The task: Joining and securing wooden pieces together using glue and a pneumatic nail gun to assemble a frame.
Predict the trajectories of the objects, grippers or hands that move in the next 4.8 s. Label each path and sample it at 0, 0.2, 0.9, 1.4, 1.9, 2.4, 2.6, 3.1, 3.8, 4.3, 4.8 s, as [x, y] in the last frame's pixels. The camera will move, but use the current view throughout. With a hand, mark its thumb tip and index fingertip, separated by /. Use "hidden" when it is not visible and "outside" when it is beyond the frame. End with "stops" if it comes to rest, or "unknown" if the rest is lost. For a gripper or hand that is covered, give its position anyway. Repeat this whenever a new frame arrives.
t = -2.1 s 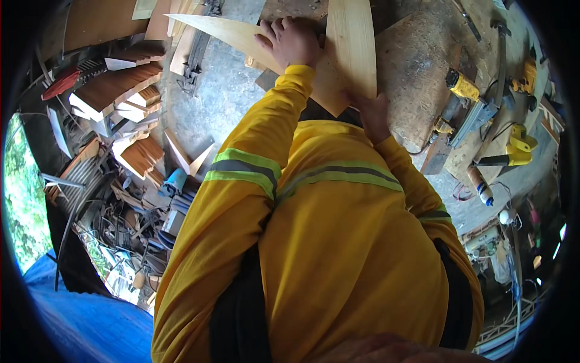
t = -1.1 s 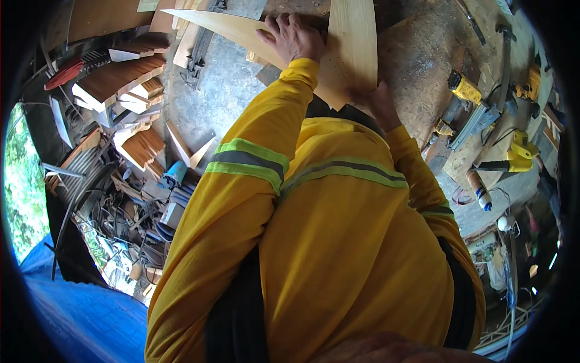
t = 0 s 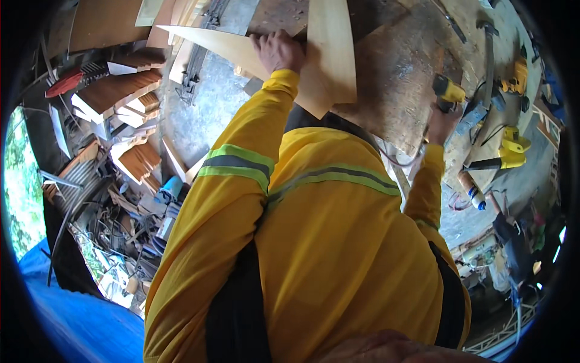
V-shaped wooden assembly: [314, 74] [315, 75] [326, 67] [324, 66] [331, 63] [324, 66] [325, 70] [323, 74] [327, 73] [322, 75] [314, 77]
yellow pneumatic nail gun: [449, 100] [454, 110] [350, 85] [351, 77] [340, 79] [295, 95] [293, 96] [285, 93] [290, 99] [416, 66] [407, 51]
left hand: [290, 38]/[288, 36] [291, 39]/[291, 38] [303, 35]/[300, 32] [304, 31]/[300, 30] [315, 32]/[308, 29] [307, 36]/[303, 35] [307, 38]/[304, 32] [311, 40]/[306, 31] [313, 38]/[309, 25] [306, 31]/[305, 22] [292, 27]/[292, 18]
right hand: [436, 99]/[458, 102] [439, 111]/[449, 103] [354, 102]/[357, 86] [360, 92]/[361, 89] [345, 99]/[353, 86] [304, 119]/[318, 88] [295, 122]/[316, 95] [289, 116]/[308, 104] [296, 120]/[319, 98] [406, 73]/[423, 71] [393, 61]/[428, 52]

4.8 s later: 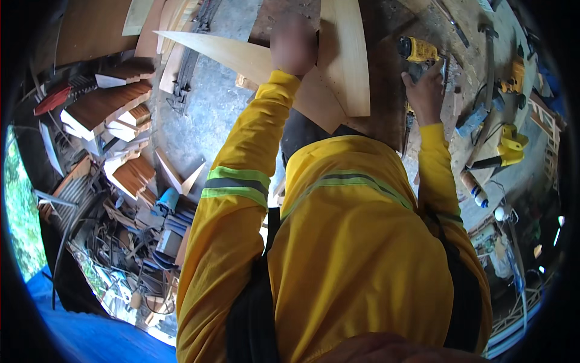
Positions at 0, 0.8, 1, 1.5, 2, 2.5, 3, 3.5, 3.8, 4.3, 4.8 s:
V-shaped wooden assembly: [326, 85] [316, 80] [319, 79] [324, 82] [292, 49] [270, 15] [204, 2] [199, 44] [184, 101] [139, 180] [90, 194]
left hand: [305, 31]/[305, 21] [307, 66]/[290, 35] [306, 67]/[297, 37] [322, 72]/[309, 50] [288, 38]/[273, 26] outside/[268, 3] outside [171, 10]/[208, 10] [160, 54]/[195, 43] [166, 249]/[111, 192] [118, 223]/[67, 204]
right hand: [406, 70]/[440, 62] [342, 109]/[345, 91] [342, 109]/[352, 91] [340, 110]/[364, 91] [328, 71]/[344, 40] [312, 77]/[326, 61] [317, 77]/[331, 58] [246, 71]/outside [202, 140]/[185, 96] [185, 183]/[160, 151] [140, 194]/[80, 199]

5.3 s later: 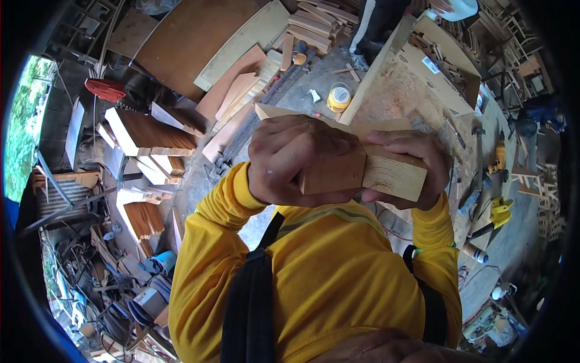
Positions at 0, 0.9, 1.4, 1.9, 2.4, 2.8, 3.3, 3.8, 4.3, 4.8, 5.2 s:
V-shaped wooden assembly: [364, 150] [377, 164] [379, 172] [380, 172] [368, 178] [357, 178] [353, 170] [367, 159] [397, 191] [424, 197] [400, 181]
yellow pneumatic nail gun: [441, 166] [441, 166] [441, 166] [441, 166] [441, 166] [441, 166] [441, 166] [441, 166] [435, 162] [442, 164] [428, 157]
left hand: [350, 195]/[341, 148] [357, 205]/[360, 177] [361, 207]/[366, 179] [359, 190]/[368, 175] [353, 202]/[356, 178] [346, 211]/[341, 178] [342, 198]/[333, 162] [346, 184]/[333, 129] [386, 208]/[383, 165] [404, 214]/[402, 193] [394, 200]/[383, 176]
right hand: [357, 204]/[389, 145] [368, 222]/[403, 174] [364, 223]/[400, 177] [363, 219]/[402, 168] [393, 185]/[410, 139] [383, 203]/[381, 159] [384, 219]/[381, 160] [441, 188]/[446, 184] [423, 162]/[435, 157] [434, 166]/[444, 159] [421, 162]/[434, 160]

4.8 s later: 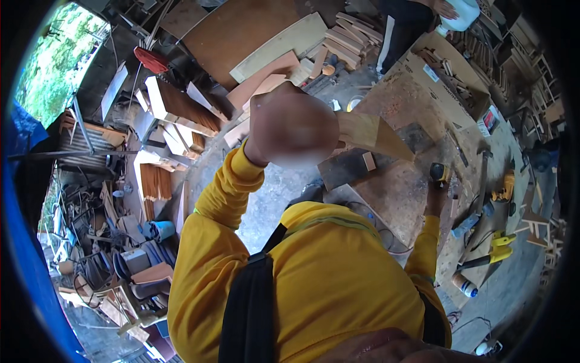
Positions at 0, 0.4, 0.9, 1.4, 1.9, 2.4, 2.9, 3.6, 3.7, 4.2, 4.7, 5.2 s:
V-shaped wooden assembly: [352, 129] [329, 115] [319, 123] [329, 120] [326, 121] [348, 134] [363, 159] [357, 177] [355, 175] [349, 150] stops
yellow pneumatic nail gun: [440, 176] [427, 169] stops
left hand: [335, 148]/[319, 113] [328, 136]/[308, 103] [306, 149]/[301, 116] [314, 142]/[315, 115] [317, 144]/[311, 115] [334, 158]/[326, 152] [339, 186]/[351, 179] [344, 186]/[365, 154] [343, 184]/[362, 154] [341, 164]/[339, 134] [337, 165]/[334, 137] [353, 181]/[372, 146]
right hand: [431, 178]/[443, 173] [419, 173]/[434, 174] [369, 184]/[406, 130] [314, 166]/[342, 119] [333, 176]/[369, 126] [380, 162]/[362, 152] [371, 182]/[375, 168] [350, 200]/[365, 190] [350, 200]/[364, 189] [364, 168]/[373, 156] [366, 164]/[373, 158] [363, 177]/[376, 166]

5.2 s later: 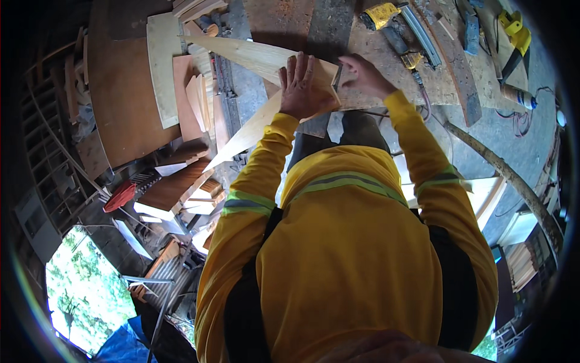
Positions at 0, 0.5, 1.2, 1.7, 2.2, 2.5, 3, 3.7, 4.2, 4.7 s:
yellow pneumatic nail gun: [392, 29] [392, 29] [392, 29] [392, 29] [392, 29] [392, 29] [392, 29] [391, 23] [402, 44] [316, 78]
left hand: [334, 102]/[312, 56] [332, 106]/[320, 61] [339, 106]/[324, 57] [336, 102]/[316, 52] unknown
right hand: [338, 87]/[337, 64] [337, 83]/[339, 64] [342, 82]/[345, 69] [334, 88]/[335, 88] [330, 86]/[327, 86] [333, 86]/[331, 85] [332, 84]/[330, 89] [384, 36]/[403, 13] [409, 56]/[412, 61] [350, 87]/[348, 86]

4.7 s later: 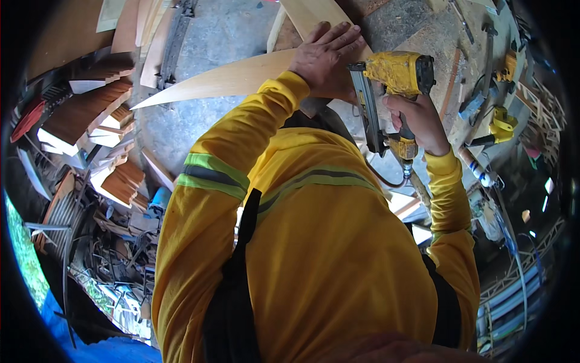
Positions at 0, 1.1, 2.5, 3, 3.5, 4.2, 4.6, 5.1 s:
V-shaped wooden assembly: [324, 62] [320, 60] [331, 62] [311, 58] [333, 60] [352, 205] [342, 261] outside
yellow pneumatic nail gun: [394, 86] [368, 65] [448, 70] [467, 99] [467, 99] [467, 99] [467, 99] hidden
left hand: [356, 91]/[361, 39] [359, 88]/[358, 29] [351, 94]/[346, 21] [320, 92]/[305, 25] [302, 115]/[317, 37] [272, 226]/[284, 105] [235, 252]/[303, 141] unknown
right hand: [387, 97]/[383, 94] [363, 68]/[364, 78] [422, 63]/[440, 63] [345, 61]/[366, 51] [398, 72]/[391, 54] [387, 224]/[439, 234] [388, 275]/[382, 335] unknown

